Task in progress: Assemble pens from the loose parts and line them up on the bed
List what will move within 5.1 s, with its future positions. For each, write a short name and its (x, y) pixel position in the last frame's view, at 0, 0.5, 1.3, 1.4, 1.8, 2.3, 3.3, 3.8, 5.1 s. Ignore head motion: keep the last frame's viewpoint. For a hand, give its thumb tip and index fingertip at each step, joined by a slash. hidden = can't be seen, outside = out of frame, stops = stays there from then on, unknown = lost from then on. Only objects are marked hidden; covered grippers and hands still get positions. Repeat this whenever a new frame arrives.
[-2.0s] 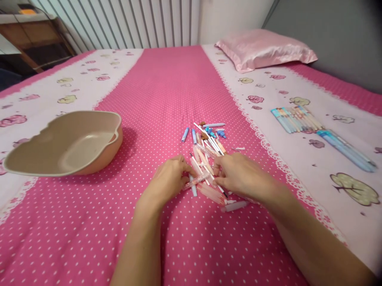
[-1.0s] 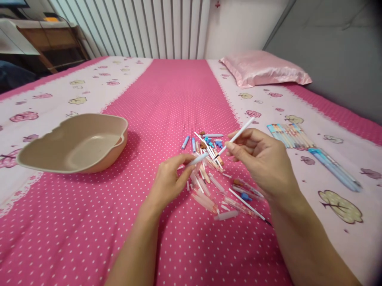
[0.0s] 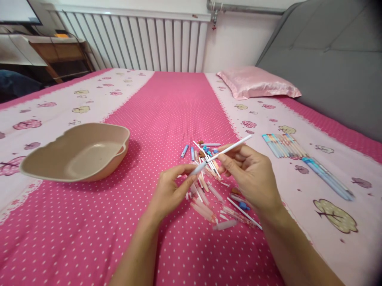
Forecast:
translucent pale blue pen barrel: (198, 169) (185, 157) (167, 154) (166, 154) (164, 155) (164, 154) (167, 154) (165, 155) (209, 174)
white pen refill: (230, 148) (187, 143) (165, 141) (164, 142) (161, 141) (162, 142) (165, 142) (163, 142) hidden
blue pen upper barrel: (193, 154) (193, 154) (193, 154) (193, 154) (193, 154) (193, 154) (193, 154) (193, 154) (237, 155)
left hand: (197, 176)/(201, 170) (188, 169)/(190, 162) (173, 160)/(171, 159) (172, 160)/(171, 158) (168, 161)/(168, 159) (169, 161)/(168, 159) (171, 161)/(170, 158) (170, 161)/(170, 159) (208, 181)/(213, 178)
right hand: (219, 155)/(218, 151) (216, 162)/(209, 151) (207, 165)/(197, 159) (215, 157)/(207, 148) (215, 147)/(212, 144) (214, 151)/(213, 151) (207, 156)/(206, 155) unknown

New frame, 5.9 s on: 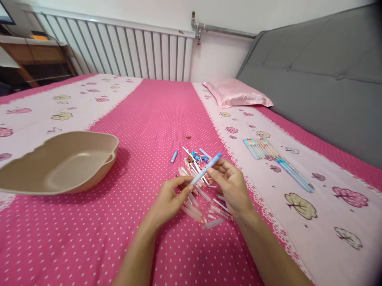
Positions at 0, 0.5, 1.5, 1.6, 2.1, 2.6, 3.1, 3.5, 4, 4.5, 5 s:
translucent pale blue pen barrel: (197, 178) (198, 181) (200, 186) (199, 185) (198, 183) (197, 189) (194, 209) (192, 207) (160, 176) (156, 184) (160, 178)
blue pen upper barrel: (213, 161) (208, 162) (213, 167) (209, 166) (210, 166) (209, 169) (205, 174) (206, 176) (150, 147) (149, 160) (162, 164)
left hand: (196, 186)/(201, 181) (200, 190)/(204, 185) (202, 193)/(204, 190) (202, 192)/(203, 190) (200, 190)/(204, 191) (204, 197)/(195, 194) (202, 197)/(209, 208) (205, 201)/(200, 203) (159, 165)/(156, 154) (153, 175)/(157, 170) (160, 178)/(167, 174)
right hand: (207, 169)/(209, 163) (202, 171)/(200, 167) (201, 177)/(206, 162) (204, 174)/(204, 159) (202, 176)/(205, 163) (200, 179)/(202, 166) (200, 189)/(196, 173) (196, 192)/(193, 172) (215, 187)/(207, 182) (188, 199)/(181, 195) (188, 200)/(186, 201)

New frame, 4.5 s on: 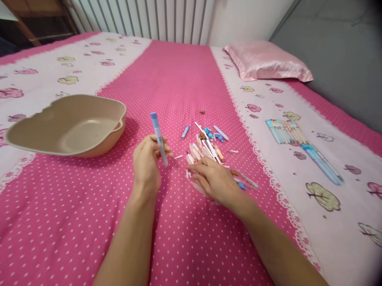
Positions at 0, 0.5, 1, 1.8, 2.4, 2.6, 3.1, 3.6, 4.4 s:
translucent pale blue pen barrel: (164, 155) (168, 150) (174, 151) hidden hidden hidden hidden hidden hidden
blue pen upper barrel: (157, 126) (173, 132) (181, 145) (180, 153) (187, 144) (194, 152) (193, 154) (195, 157) (196, 158)
small white pen insert: hidden hidden hidden hidden hidden hidden (204, 154) (212, 154) hidden
left hand: (161, 146)/(165, 141) (169, 149)/(176, 146) (173, 153)/(182, 158) (175, 154)/(184, 160) (184, 155)/(189, 154) (198, 162)/(197, 156) (197, 158)/(196, 161) (192, 162)/(200, 154) (194, 161)/(197, 156)
right hand: (196, 174)/(189, 170) (195, 176)/(193, 176) (201, 172)/(198, 173) (203, 169)/(197, 170) (206, 161)/(201, 162) (204, 158)/(202, 159) (204, 155)/(204, 157) (213, 153)/(212, 151) (211, 159)/(206, 156)

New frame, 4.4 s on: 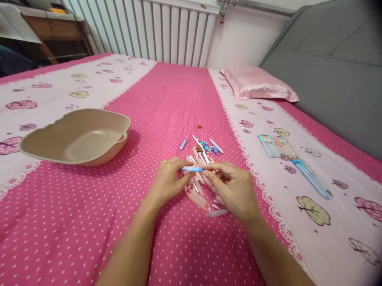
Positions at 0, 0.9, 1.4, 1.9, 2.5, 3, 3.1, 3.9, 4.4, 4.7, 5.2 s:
blue pen upper barrel: (193, 169) (184, 158) (172, 152) (179, 155) (180, 157) (188, 162) (189, 163) (196, 174) (200, 175) (199, 170) (199, 171)
left hand: (191, 172)/(194, 168) (189, 163)/(188, 163) (179, 155)/(171, 167) (186, 158)/(181, 163) (186, 159)/(178, 169) (192, 163)/(188, 169) (194, 164)/(189, 167) (200, 178)/(195, 177) (204, 180)/(200, 177) (204, 173)/(197, 180) (203, 172)/(193, 182)
right hand: (206, 171)/(202, 168) (212, 167)/(208, 163) (194, 183)/(186, 178) (188, 189)/(187, 191) (188, 190)/(183, 190) (214, 162)/(209, 157) (212, 164)/(205, 157) (203, 183)/(205, 174) (206, 184)/(209, 176) (204, 176)/(212, 174) (199, 179)/(211, 176)

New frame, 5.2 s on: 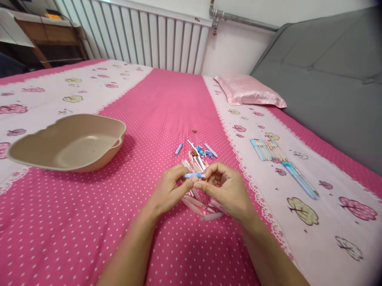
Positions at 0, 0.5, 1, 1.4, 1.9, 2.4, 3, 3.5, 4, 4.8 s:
blue pen upper barrel: (195, 176) (178, 156) (177, 159) (178, 159) (185, 167) (187, 169) (185, 168) stops
blue pen topper: hidden hidden hidden (216, 163) (207, 168) (205, 165) (203, 168) stops
left hand: (198, 176)/(189, 186) (178, 159)/(178, 172) (180, 160)/(178, 173) (181, 161)/(177, 174) (189, 167)/(179, 180) (191, 170)/(183, 180) stops
right hand: (194, 184)/(206, 180) (226, 162)/(223, 158) (211, 165)/(205, 154) (217, 163)/(211, 159) (206, 166)/(208, 164) (203, 169)/(203, 162) (202, 171)/(200, 164) (204, 170)/(200, 164) stops

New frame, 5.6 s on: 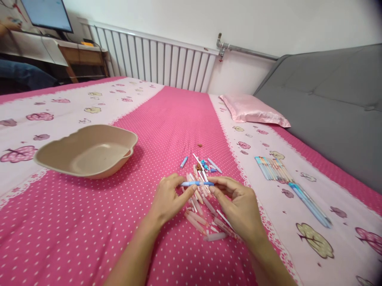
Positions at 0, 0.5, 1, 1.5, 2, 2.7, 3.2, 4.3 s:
blue pen upper barrel: (191, 184) (191, 184) (192, 185) (193, 187) (197, 186) (201, 188) (206, 190) (214, 190)
blue pen topper: (210, 184) (209, 184) (207, 187) (207, 189) (208, 188) (212, 191) (217, 193) (226, 192)
left hand: (196, 186)/(186, 194) (196, 186)/(186, 194) (196, 187)/(186, 195) (199, 189)/(189, 196) (202, 190)/(194, 188) (201, 189)/(197, 185) (207, 192)/(202, 187) (209, 193)/(212, 186)
right hand: (211, 187)/(206, 180) (210, 187)/(205, 180) (207, 189)/(202, 183) (208, 190)/(202, 184) (210, 185)/(206, 190) (209, 179)/(209, 202) (216, 175)/(213, 203) (226, 170)/(212, 177)

